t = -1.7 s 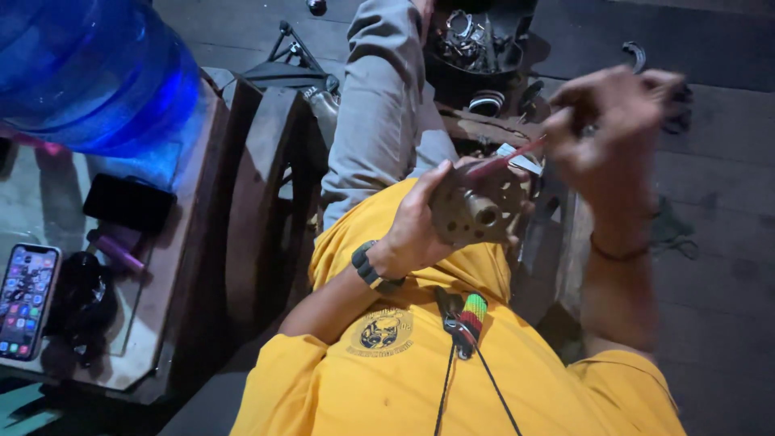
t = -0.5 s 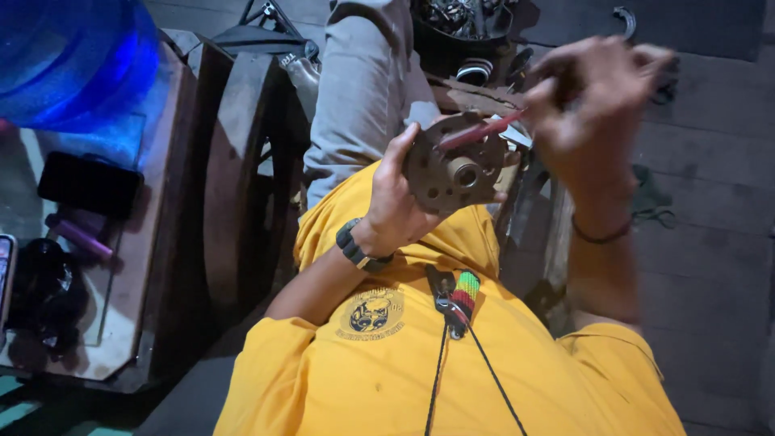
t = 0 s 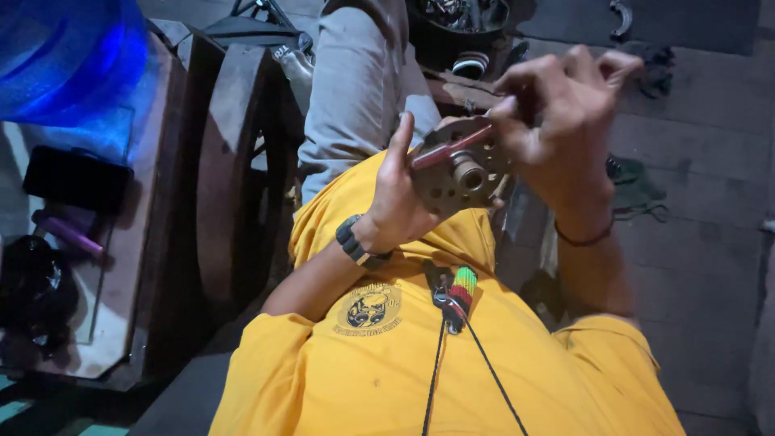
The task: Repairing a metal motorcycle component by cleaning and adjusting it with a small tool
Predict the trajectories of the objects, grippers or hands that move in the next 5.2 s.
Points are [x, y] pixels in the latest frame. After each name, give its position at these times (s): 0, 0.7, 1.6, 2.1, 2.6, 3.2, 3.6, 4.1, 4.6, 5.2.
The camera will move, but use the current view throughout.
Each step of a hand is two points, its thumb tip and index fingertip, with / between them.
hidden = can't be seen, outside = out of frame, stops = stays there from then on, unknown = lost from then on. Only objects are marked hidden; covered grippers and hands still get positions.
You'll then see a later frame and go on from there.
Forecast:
round perforated metal plate with hub: [460, 167] [467, 175] [462, 172] [454, 166] [436, 149] [435, 145] [439, 142] [436, 139] [434, 144] [436, 151]
red toothbrush: [466, 143] [491, 119] [506, 107] [490, 120] [469, 117] [455, 131] [463, 114] [462, 107] [461, 112] [449, 136]
left hand: [409, 116]/[491, 131] [401, 113]/[496, 129] [411, 114]/[488, 128] [396, 114]/[459, 114] [386, 112]/[442, 102] [378, 108]/[436, 100] [375, 105]/[443, 102] [373, 104]/[435, 97] [361, 108]/[447, 96] [360, 117]/[448, 109]
right hand: [513, 95]/[514, 87] [531, 83]/[526, 78] [536, 66]/[559, 92] [523, 74]/[547, 102] [497, 113]/[506, 104] [482, 123]/[503, 124] [480, 116]/[507, 122] [483, 112]/[506, 117] [487, 118]/[512, 125] [477, 130]/[503, 129]

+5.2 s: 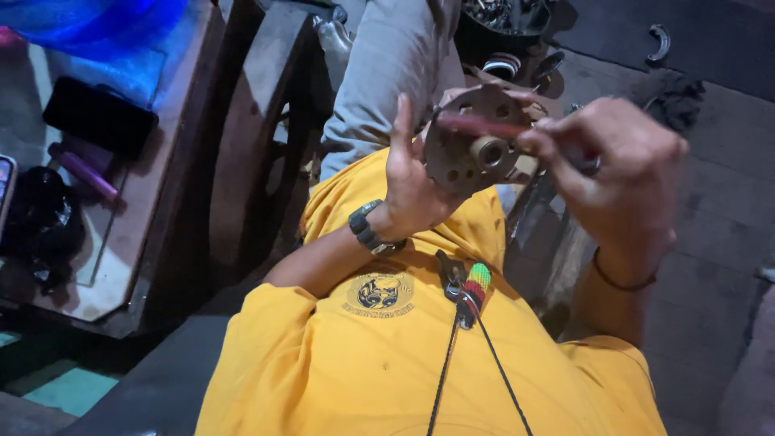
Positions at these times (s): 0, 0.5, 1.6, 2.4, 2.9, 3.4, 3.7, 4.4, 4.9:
round perforated metal plate with hub: [480, 142] [484, 148] [500, 177] [509, 184] stops
red toothbrush: [496, 128] [528, 113] [532, 138] [516, 157] [535, 149] [546, 140] [545, 141] [537, 156] [546, 147]
left hand: [406, 94]/[502, 99] [414, 95]/[513, 106] [441, 110]/[531, 132] [460, 120]/[533, 146] [458, 119]/[534, 142] [459, 119]/[536, 147] [463, 119]/[537, 148] [469, 122]/[546, 151] [464, 122]/[546, 152]
right hand: [528, 127]/[555, 130] [547, 119]/[573, 115] [577, 87]/[605, 118] [572, 99]/[588, 126] [581, 98]/[607, 126] [590, 97]/[620, 128] [591, 98]/[620, 128] [585, 102]/[611, 134] [591, 99]/[623, 132]

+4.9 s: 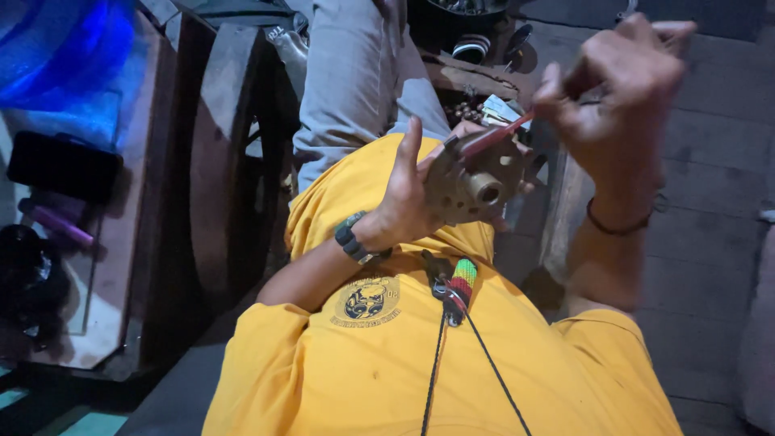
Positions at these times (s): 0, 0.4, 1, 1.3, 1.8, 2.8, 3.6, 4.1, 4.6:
red toothbrush: [506, 131] [487, 151] [499, 134] [508, 118] [488, 130] [508, 127] [504, 110] [491, 133] [517, 111]
left hand: [420, 118]/[508, 136] [421, 120]/[497, 136] [416, 116]/[497, 132] [414, 110]/[500, 126] [406, 104]/[504, 123] [416, 117]/[512, 134] [415, 108]/[510, 132] [417, 110]/[509, 127] [419, 114]/[512, 128]
right hand: [542, 77]/[578, 106] [523, 88]/[553, 117] [535, 78]/[568, 106] [541, 59]/[564, 78] [511, 68]/[515, 58] [530, 75]/[541, 76] [532, 65]/outside [524, 71]/[525, 23] [544, 66]/[550, 27]

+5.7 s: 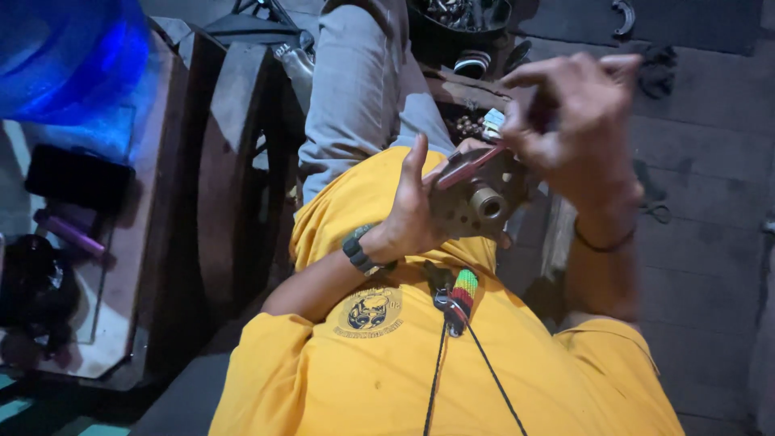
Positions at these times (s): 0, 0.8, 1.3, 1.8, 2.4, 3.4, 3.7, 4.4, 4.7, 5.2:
red toothbrush: [484, 159] [498, 142] [500, 148] [484, 160] [492, 153] [486, 156] [486, 156] [490, 157] [485, 161] [516, 134]
right hand: [517, 105]/[512, 82] [532, 97]/[529, 73] [529, 102]/[527, 83] [516, 109]/[516, 92] [526, 102]/[529, 88] [523, 105]/[520, 93] [520, 104]/[520, 93] [517, 107]/[518, 96] [518, 108]/[518, 97] [548, 97]/[549, 78]

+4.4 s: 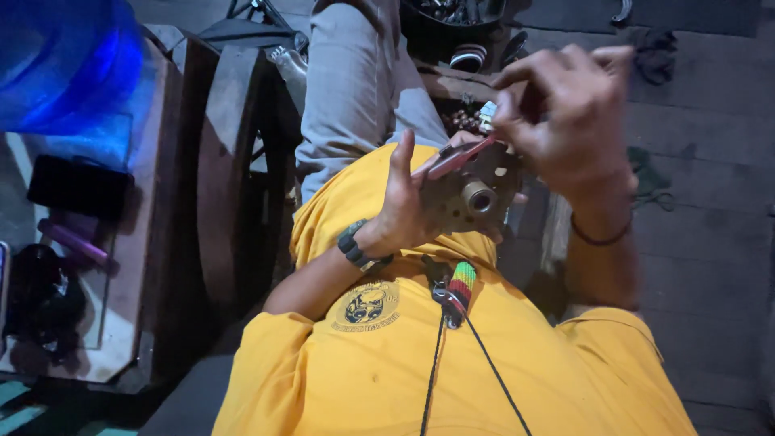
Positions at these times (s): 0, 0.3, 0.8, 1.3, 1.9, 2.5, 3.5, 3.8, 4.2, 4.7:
red toothbrush: [480, 147] [475, 150] [505, 123] [476, 153] [479, 153] [496, 132] [479, 146] [500, 129] [485, 145] [492, 142]
right hand: [505, 94]/[505, 83] [506, 95]/[505, 85] [536, 83]/[536, 64] [505, 97]/[503, 84] [514, 93]/[510, 80] [533, 84]/[533, 66] [512, 96]/[509, 83] [534, 83]/[533, 69] [523, 92]/[519, 80] [520, 94]/[517, 82]

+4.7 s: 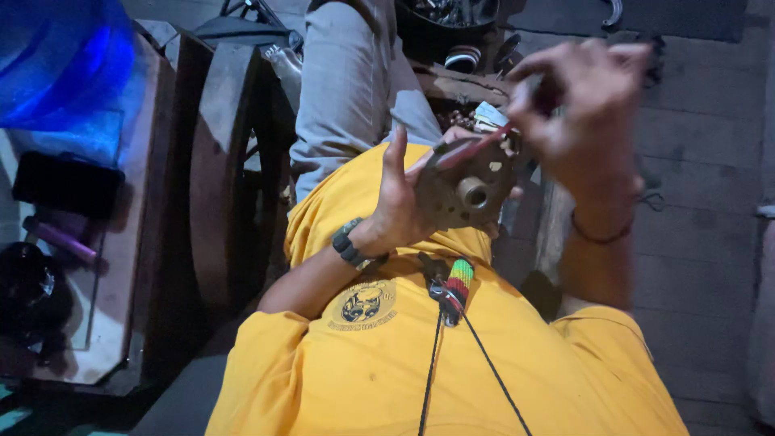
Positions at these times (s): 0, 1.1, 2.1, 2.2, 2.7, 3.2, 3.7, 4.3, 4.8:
red toothbrush: [487, 142] [503, 123] [505, 124] [502, 122] [478, 145] [479, 149] [503, 121] [473, 158] [507, 121]
right hand: [515, 94]/[512, 82] [532, 86]/[533, 64] [538, 82]/[535, 68] [540, 79]/[536, 64] [512, 94]/[509, 82] [515, 94]/[511, 83] [538, 79]/[537, 67] [499, 106]/[498, 91] [545, 80]/[542, 65]

